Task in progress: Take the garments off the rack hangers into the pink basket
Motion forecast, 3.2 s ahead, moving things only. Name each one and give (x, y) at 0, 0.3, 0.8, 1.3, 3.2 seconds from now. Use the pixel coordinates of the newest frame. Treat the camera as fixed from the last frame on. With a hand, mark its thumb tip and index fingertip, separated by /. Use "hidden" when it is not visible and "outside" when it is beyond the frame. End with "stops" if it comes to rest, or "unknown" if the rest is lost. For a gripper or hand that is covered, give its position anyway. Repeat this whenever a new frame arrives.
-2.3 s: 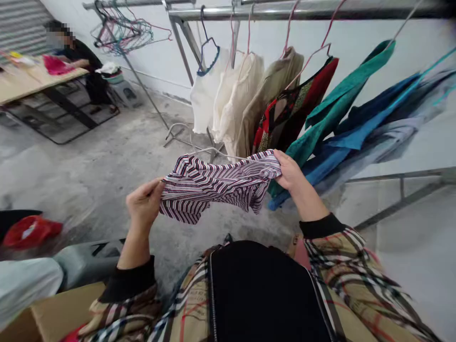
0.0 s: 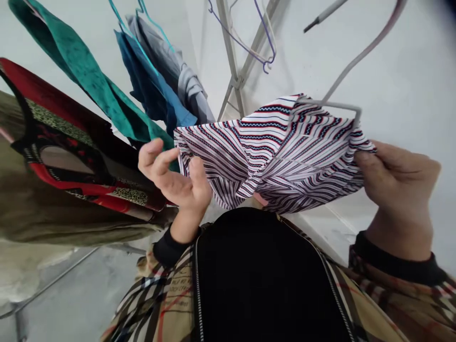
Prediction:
striped shirt on white hanger: (274, 157) (275, 161) (268, 161) (251, 176) (297, 194)
left hand: (198, 161)/(177, 148) (258, 142)/(232, 117) (221, 126)/(221, 114) (225, 140)/(232, 144) (175, 152)/(170, 136)
right hand: (352, 156)/(355, 140) (327, 157)/(322, 142) (320, 159)/(312, 149) (301, 169)/(294, 166) (373, 164)/(359, 165)

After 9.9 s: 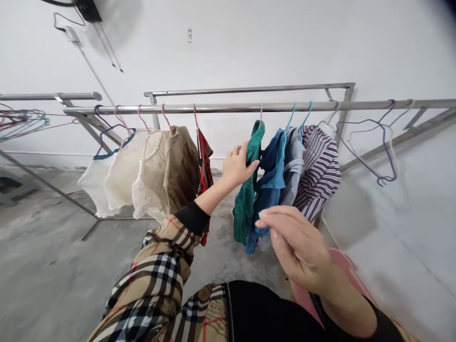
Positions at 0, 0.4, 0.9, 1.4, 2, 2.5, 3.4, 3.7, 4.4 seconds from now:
striped shirt on white hanger: (318, 171) (318, 171) (318, 171) (318, 171) (318, 171) (308, 174) (289, 179) stops
green garment on pale hanger: (248, 185) (241, 179) (217, 189) (219, 180) (219, 182) (227, 169) stops
blue garment on turquoise hanger: (269, 185) (269, 185) (258, 192) (238, 197) (242, 186) stops
light gray garment on turquoise hanger: (292, 173) (292, 173) (292, 173) (292, 173) (268, 189) (266, 183) stops
purple wire hanger: (369, 147) (369, 147) (369, 147) (369, 147) (369, 147) (369, 147) (369, 147) (373, 133) (393, 199)
left hand: (250, 162)/(247, 142) (233, 155)/(234, 141) (213, 156)/(213, 141) (217, 158)/(212, 141) (217, 163)/(213, 143) (222, 166)/(211, 146) (233, 227)/(237, 216) (237, 229)/(240, 220) (268, 249)/(271, 249)
right hand: (277, 233)/(260, 215) (280, 177)/(286, 161) (264, 174)/(261, 166) (251, 163)/(259, 151) (264, 163)/(268, 147) unknown

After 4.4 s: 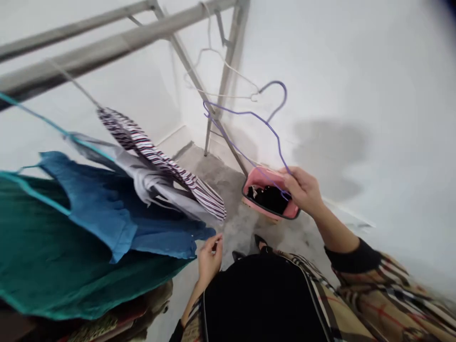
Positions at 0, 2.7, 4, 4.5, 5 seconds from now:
purple wire hanger: (249, 143) (332, 122) hidden outside (357, 218)
black buttoned shirt: (269, 198) (235, 153) (268, 132) (289, 161) (241, 215)
left hand: (221, 241)/(223, 236) (183, 111)/(209, 86) (241, 195)/(234, 183) (212, 178)/(214, 177) (214, 176)/(220, 180)
right hand: (287, 174)/(279, 172) (289, 158)/(297, 155) (303, 110)/(325, 116) (352, 128)/(380, 134) (356, 208)/(349, 219)

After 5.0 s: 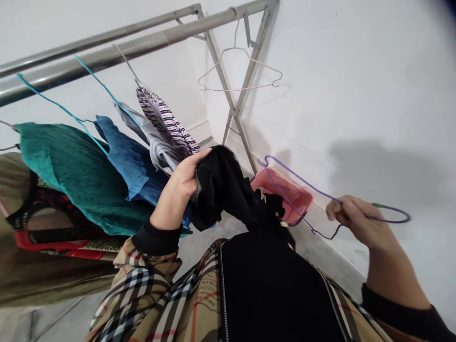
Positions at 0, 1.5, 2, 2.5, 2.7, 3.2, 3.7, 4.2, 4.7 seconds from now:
purple wire hanger: (324, 201) (269, 237) (250, 235) (252, 245) (249, 243) (234, 197) (227, 180) (246, 177) (259, 142)
black buttoned shirt: (232, 195) (245, 222) (230, 227) (231, 233) (232, 227) (241, 200) (241, 192) (268, 200) (275, 190)
left hand: (211, 150)/(216, 156) (226, 219)/(239, 214) (193, 215)/(213, 212) (197, 224)/(213, 221) (195, 226)/(209, 220) (197, 199)/(201, 189) (197, 184)/(198, 177) (205, 163)/(208, 155) (222, 185)/(215, 168)
right hand: (336, 203)/(329, 214) (273, 207)/(266, 203) (289, 234)/(272, 234) (270, 230)/(262, 230) (281, 215)/(277, 215) (310, 174)/(312, 173) (295, 193)/(293, 176) (308, 190)/(293, 187) (314, 158)/(306, 155)

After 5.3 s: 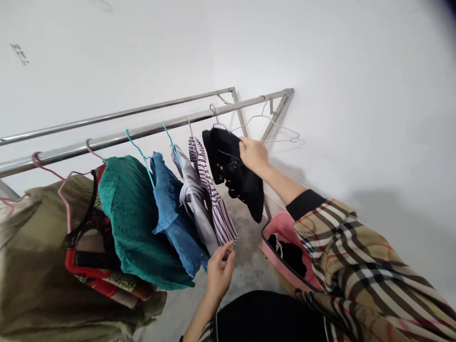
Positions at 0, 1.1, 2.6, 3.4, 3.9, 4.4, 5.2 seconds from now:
purple wire hanger: (224, 141) hidden hidden (216, 126) stops
black buttoned shirt: (235, 171) (220, 160) stops
black garment with white lace collar: (289, 255) (292, 243) (312, 240) (263, 222) (223, 265) (226, 270) (258, 274)
left hand: (232, 252)/(233, 242) (288, 264)/(288, 263) unknown
right hand: (242, 144)/(238, 144) (296, 263)/(298, 261) (355, 247)/(327, 247) (263, 183)/(250, 180) (213, 214)/(192, 206) (244, 213)/(228, 198) (285, 140)/(289, 129)

